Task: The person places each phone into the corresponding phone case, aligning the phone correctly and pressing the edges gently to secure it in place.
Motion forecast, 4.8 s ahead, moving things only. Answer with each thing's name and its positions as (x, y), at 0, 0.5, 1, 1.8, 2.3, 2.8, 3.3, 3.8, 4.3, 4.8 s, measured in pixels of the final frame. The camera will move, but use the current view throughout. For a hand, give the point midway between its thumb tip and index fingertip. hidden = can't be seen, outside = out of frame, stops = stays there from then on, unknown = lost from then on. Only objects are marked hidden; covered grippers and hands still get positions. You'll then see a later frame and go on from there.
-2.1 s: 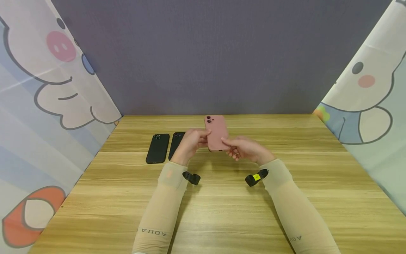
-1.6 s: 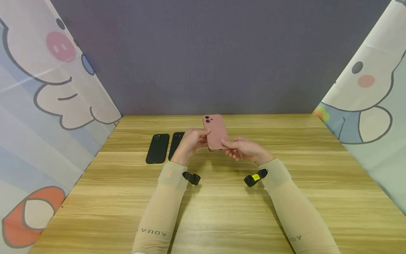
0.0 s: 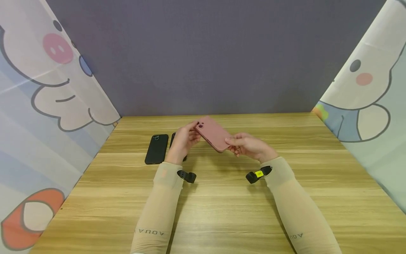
phone in pink case: (214, 134) (215, 129) (216, 126) (218, 124) stops
right hand: (227, 146) (231, 133) (227, 135) (237, 128) (237, 128) (237, 130) (236, 132) (236, 130) stops

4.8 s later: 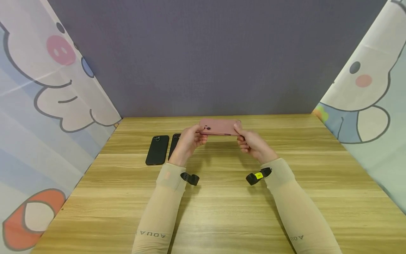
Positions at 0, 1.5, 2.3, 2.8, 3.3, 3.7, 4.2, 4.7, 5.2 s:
phone in pink case: (221, 128) (220, 127) (220, 127) (221, 126) (220, 124) (218, 126) (220, 134) stops
left hand: (203, 128) (205, 127) (205, 128) (204, 126) (208, 127) (205, 126) (205, 127) (207, 129) (213, 133)
right hand: (239, 131) (236, 133) (237, 133) (236, 131) (235, 130) (233, 131) (231, 133) stops

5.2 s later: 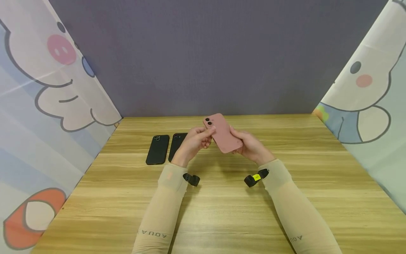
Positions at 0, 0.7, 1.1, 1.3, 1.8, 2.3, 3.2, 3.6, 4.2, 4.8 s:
phone in pink case: (223, 133) (220, 136) (221, 135) (220, 137) (221, 139) (220, 143) (216, 144) (218, 145) stops
left hand: (214, 132) (211, 133) (213, 135) (212, 138) (212, 141) (212, 145) (206, 149) (208, 150) stops
right hand: (229, 134) (225, 137) (228, 138) (227, 139) (226, 142) (225, 146) (226, 149) (226, 153) stops

